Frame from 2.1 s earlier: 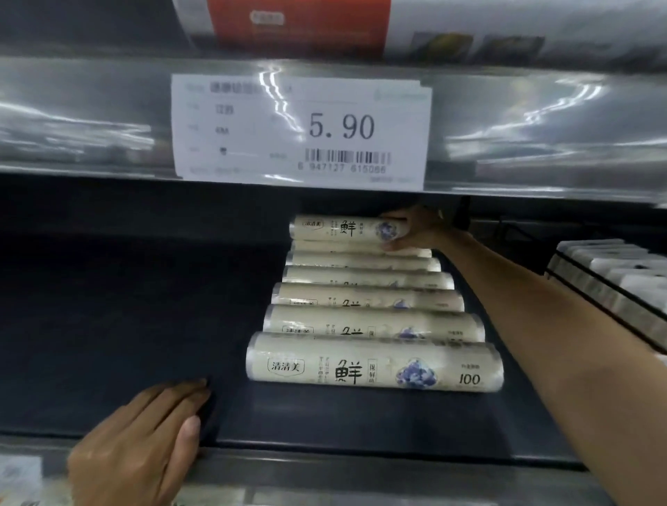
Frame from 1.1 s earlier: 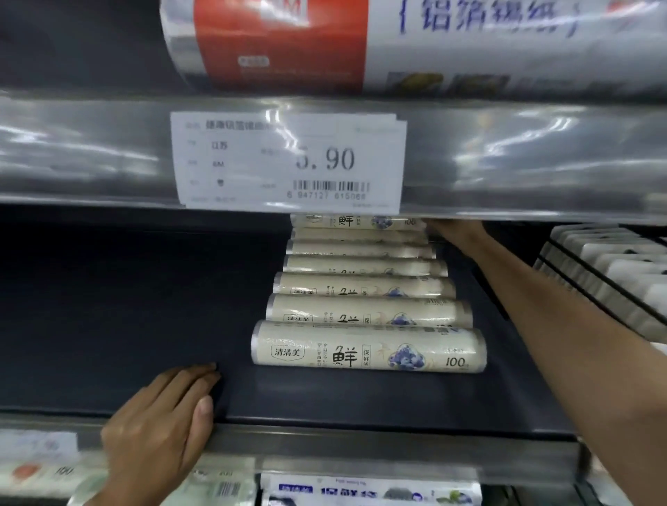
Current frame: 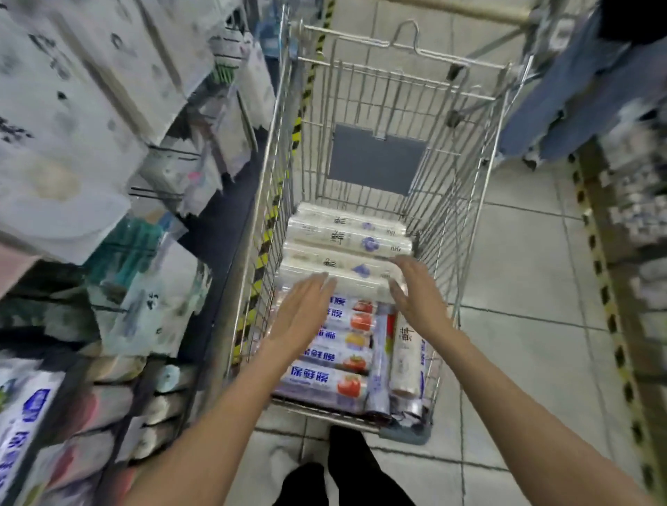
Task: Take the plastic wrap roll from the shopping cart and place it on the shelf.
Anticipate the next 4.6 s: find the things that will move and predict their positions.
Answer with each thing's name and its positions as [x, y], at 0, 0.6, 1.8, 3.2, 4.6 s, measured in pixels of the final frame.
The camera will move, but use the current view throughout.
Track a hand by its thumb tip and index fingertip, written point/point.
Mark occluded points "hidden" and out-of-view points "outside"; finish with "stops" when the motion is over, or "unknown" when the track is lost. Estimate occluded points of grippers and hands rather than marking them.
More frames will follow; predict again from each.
cream blueberry-print wrap roll: [342, 265] [317, 286] outside outside outside
cream blueberry-print wrap roll: [349, 241] [342, 218] outside outside outside
left hand: [333, 291]/[334, 274] [309, 298]/[304, 266] unknown
right hand: [391, 282]/[391, 261] [362, 243]/[369, 218] outside outside outside

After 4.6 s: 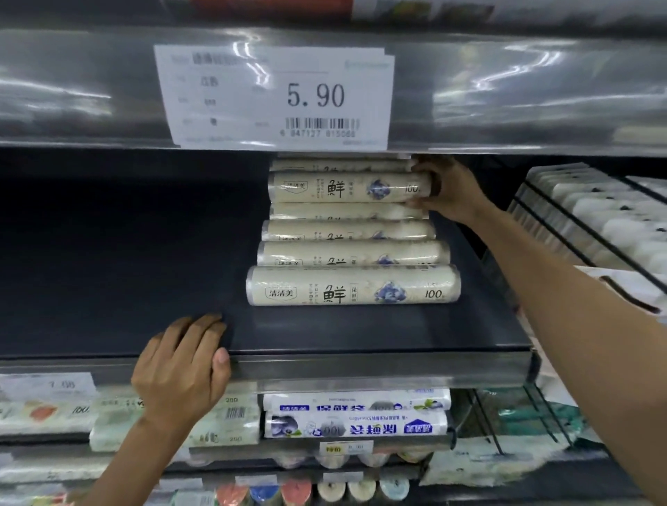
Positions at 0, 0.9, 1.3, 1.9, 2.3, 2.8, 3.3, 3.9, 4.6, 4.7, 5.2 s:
cream blueberry-print wrap roll: outside outside outside outside outside [657, 474] [324, 225] [347, 205] stops
cream blueberry-print wrap roll: hidden hidden hidden hidden hidden outside [460, 378] [467, 380] [468, 349] [463, 333] [417, 323]
left hand: [218, 334]/[217, 324] [269, 352]/[268, 333] outside outside outside outside/[590, 439] [312, 246]/[299, 204] [326, 218]/[322, 181] [288, 226]/[281, 206] [224, 309]/[224, 296] [204, 332]/[200, 325]
right hand: [408, 205]/[415, 173] [477, 241]/[478, 232] unknown

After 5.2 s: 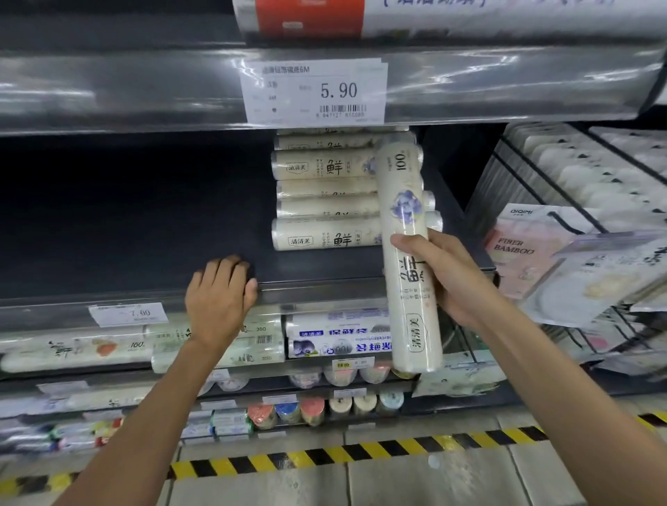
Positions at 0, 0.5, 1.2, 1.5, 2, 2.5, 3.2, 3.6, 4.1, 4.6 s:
cream blueberry-print wrap roll: [407, 256] [409, 268] [382, 179] [357, 178] [351, 180] stops
left hand: [246, 269]/[239, 266] [382, 336]/[365, 257] [245, 270]/[233, 254] [242, 270]/[236, 263] [256, 273]/[238, 263] [256, 274]/[238, 265] [282, 280]/[275, 269] [621, 497]/[588, 466] outside outside
right hand: [388, 241]/[386, 249] [401, 259]/[384, 250] [461, 158]/[453, 165] [411, 160]/[419, 160] [411, 170]/[427, 162] [408, 175]/[424, 159] [467, 239]/[472, 222] outside outside outside

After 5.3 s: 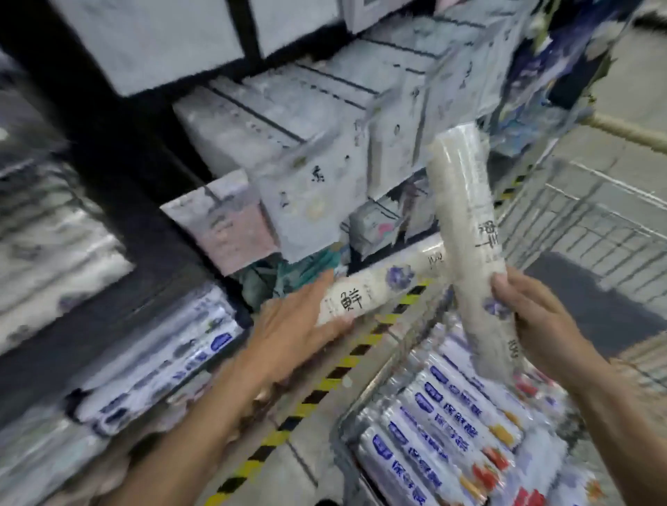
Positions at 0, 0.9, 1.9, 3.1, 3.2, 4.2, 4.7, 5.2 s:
cream blueberry-print wrap roll: [370, 288] [6, 296] [35, 270] [50, 260] stops
cream blueberry-print wrap roll: [475, 254] [120, 373] [110, 362] outside outside outside outside outside
left hand: [350, 314]/[336, 265] outside outside outside outside unknown
right hand: [503, 284]/[463, 281] [72, 433]/[151, 388] [79, 397]/[106, 369] [23, 323]/outside outside outside [35, 163]/[17, 121] [16, 172]/[4, 130]

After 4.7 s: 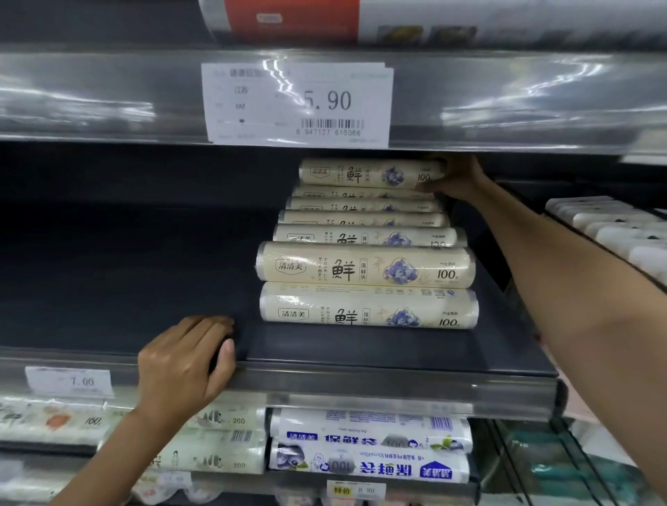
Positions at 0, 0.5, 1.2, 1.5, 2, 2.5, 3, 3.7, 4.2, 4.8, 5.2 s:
left hand: [226, 327]/[229, 332] [224, 327]/[226, 332] outside unknown
right hand: [420, 190]/[431, 157] [407, 189]/[421, 159] outside unknown

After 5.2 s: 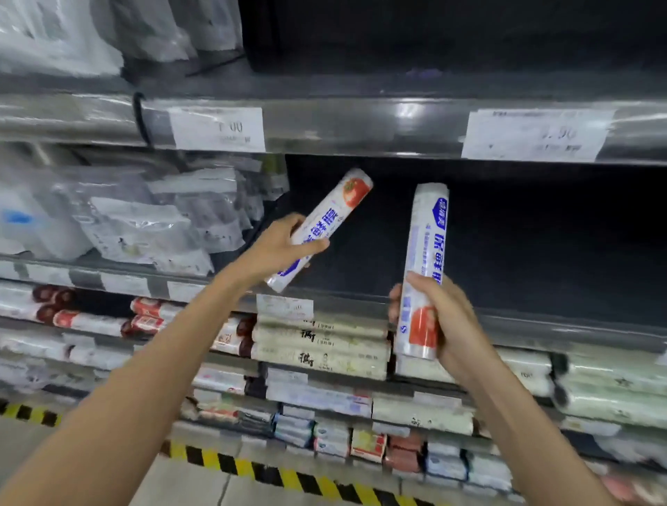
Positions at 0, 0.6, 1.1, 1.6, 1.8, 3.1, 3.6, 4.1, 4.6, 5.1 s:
white and blue tomato-print wrap roll: [319, 230] [341, 184] [353, 169] stops
white and blue tomato-print wrap roll: [423, 271] [423, 221] [433, 224] [426, 232] [410, 230] [339, 196] [343, 183] stops
left hand: [327, 242]/[315, 232] [336, 199]/[335, 180] [337, 181]/[341, 164] [336, 168]/[335, 145] [346, 185]/[345, 175] [273, 276]/[276, 270] [274, 278]/[278, 271] [275, 279]/[279, 273] [273, 276]/[278, 271] [273, 273]/[275, 270]
right hand: [402, 273]/[401, 270] [408, 223]/[407, 214] [423, 226]/[419, 212] [411, 232]/[406, 228] [394, 254]/[391, 238] [374, 213]/[375, 197] [375, 195]/[383, 180] [377, 191]/[387, 172] [377, 183]/[386, 171] [399, 185]/[410, 177]

